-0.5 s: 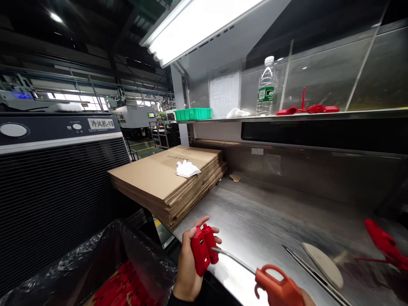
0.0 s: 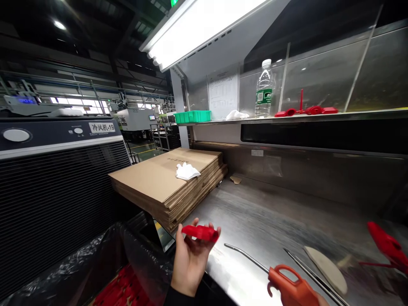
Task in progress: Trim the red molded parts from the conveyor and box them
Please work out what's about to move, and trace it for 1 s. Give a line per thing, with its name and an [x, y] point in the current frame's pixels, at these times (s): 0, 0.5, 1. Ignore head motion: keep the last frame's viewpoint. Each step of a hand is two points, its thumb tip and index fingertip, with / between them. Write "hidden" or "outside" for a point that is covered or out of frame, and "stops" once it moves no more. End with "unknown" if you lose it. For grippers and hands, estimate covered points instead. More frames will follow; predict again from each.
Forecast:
red molded plastic part: [200, 233] [199, 224] [196, 228]
left hand: [187, 224]/[195, 221] [182, 224]/[194, 219] [177, 220]/[187, 214]

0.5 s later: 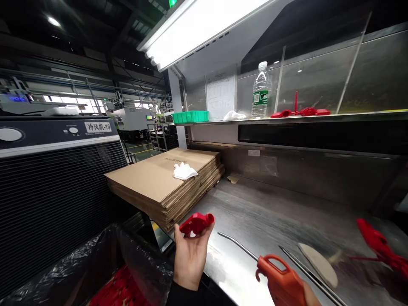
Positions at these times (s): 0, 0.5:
left hand: [179, 224]/[192, 218] [174, 220]/[184, 214]
right hand: [270, 260]/[264, 274] [261, 263]/[254, 271]

